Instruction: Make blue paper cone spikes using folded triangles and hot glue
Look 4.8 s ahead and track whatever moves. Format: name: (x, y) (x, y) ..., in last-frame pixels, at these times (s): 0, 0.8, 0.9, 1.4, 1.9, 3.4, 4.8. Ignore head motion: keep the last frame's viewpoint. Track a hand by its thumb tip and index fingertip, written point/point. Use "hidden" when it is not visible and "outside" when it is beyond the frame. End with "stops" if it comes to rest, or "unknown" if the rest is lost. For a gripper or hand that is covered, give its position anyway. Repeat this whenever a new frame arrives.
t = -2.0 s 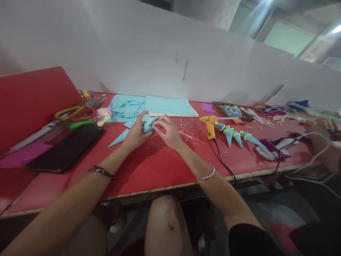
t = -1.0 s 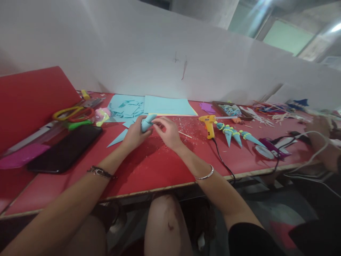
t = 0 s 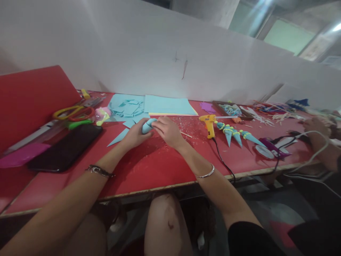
light blue paper cone: (148, 126) (148, 125) (150, 123) (151, 121) (151, 122) (153, 121) (153, 131)
clear plastic bag of yellow clay: (102, 117) (102, 117) (102, 117) (102, 117) (102, 117) (102, 117) (143, 119)
left hand: (153, 132)/(153, 123) (153, 131)/(152, 122) (154, 131)/(152, 125) (155, 130)/(147, 135) (153, 139)/(154, 143) unknown
right hand: (152, 126)/(151, 131) (151, 127)/(149, 128) (153, 125)/(150, 126) (157, 124)/(155, 123) (158, 125)/(153, 122) (149, 128)/(151, 126) (152, 133)/(155, 128)

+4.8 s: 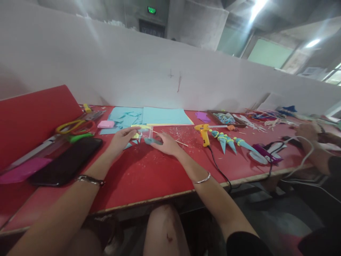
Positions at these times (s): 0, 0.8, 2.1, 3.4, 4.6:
clear plastic bag of yellow clay: (142, 132) (144, 132) (146, 139) stops
left hand: (137, 129)/(140, 127) (141, 132)/(140, 124) (153, 143)/(148, 131) (150, 143)/(148, 127) (149, 141)/(146, 123)
right hand: (151, 144)/(154, 138) (154, 133)/(153, 130) (152, 140)/(146, 136) (149, 142)/(143, 141) (151, 140)/(145, 137)

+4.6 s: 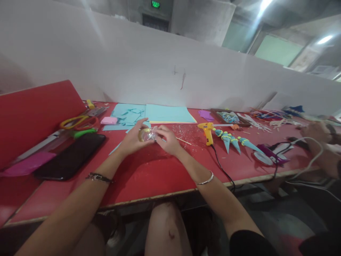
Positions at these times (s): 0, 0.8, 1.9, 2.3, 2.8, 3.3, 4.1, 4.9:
clear plastic bag of yellow clay: (148, 135) (148, 140) (149, 138) (148, 139) (145, 141) (149, 139) (150, 136) (145, 146)
left hand: (152, 138)/(149, 120) (153, 132)/(155, 136) (149, 132)/(147, 136) (148, 130)/(148, 135) (151, 133)/(149, 139) (151, 130)/(152, 134) (149, 128)/(150, 138) (155, 138)/(156, 144)
right hand: (154, 137)/(148, 134) (148, 141)/(146, 141) (150, 139)/(150, 136) (150, 139)/(149, 132) (148, 144)/(145, 140) (148, 142)/(144, 140) (150, 139)/(146, 133) (144, 151)/(139, 150)

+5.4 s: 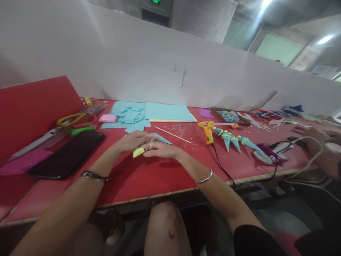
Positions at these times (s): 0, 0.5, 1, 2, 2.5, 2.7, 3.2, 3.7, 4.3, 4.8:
clear plastic bag of yellow clay: (146, 146) (154, 131) (151, 132) (145, 125) (148, 127) (149, 127) (146, 123) stops
small lump of yellow clay: hidden hidden hidden (155, 127) (164, 118) (166, 122) (165, 129) hidden hidden (166, 135)
right hand: (141, 156)/(136, 156) (148, 141)/(144, 135) (145, 146)/(141, 136) (160, 127)/(159, 130) (169, 120)/(166, 121) (171, 118)/(168, 123) (164, 125)/(169, 123) (164, 122)/(166, 131) (157, 129)/(157, 129) (161, 130)/(160, 127)

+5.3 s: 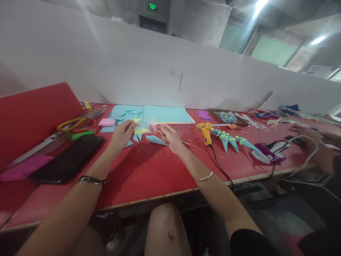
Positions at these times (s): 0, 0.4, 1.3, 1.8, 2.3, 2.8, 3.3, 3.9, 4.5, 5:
clear plastic bag of yellow clay: (145, 127) (144, 125) (145, 128) (147, 131) (146, 133) (146, 133) (145, 133) (147, 133) stops
left hand: (135, 124)/(137, 128) (134, 123)/(136, 128) (136, 125)/(137, 130) (145, 129)/(141, 135) (141, 126)/(142, 134) (141, 125)/(146, 132) (140, 123)/(146, 127) (143, 125)/(147, 131) (142, 125)/(145, 133) (145, 127)/(143, 138)
right hand: (159, 127)/(158, 130) (155, 130)/(154, 128) (151, 133)/(151, 130) (152, 136)/(152, 134) (147, 140)/(142, 133) (151, 141)/(143, 135) (147, 142)/(141, 137) (146, 140)/(142, 136) (145, 143)/(141, 137) (144, 146)/(139, 139)

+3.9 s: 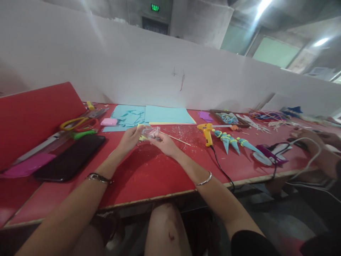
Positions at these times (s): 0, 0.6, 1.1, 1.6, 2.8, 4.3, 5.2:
clear plastic bag of yellow clay: (149, 133) (149, 133) (150, 135) (150, 137) (142, 130) stops
left hand: (145, 125)/(149, 131) (144, 124)/(147, 133) (146, 127)/(144, 138) (148, 129)/(143, 139) (133, 121)/(140, 127) (132, 119)/(138, 128) (135, 121)/(138, 130)
right hand: (148, 140)/(144, 136) (147, 143)/(142, 136) (145, 146)/(141, 139) (145, 148)/(142, 145) (160, 130)/(163, 130) (165, 122)/(159, 133) (155, 135)/(154, 131)

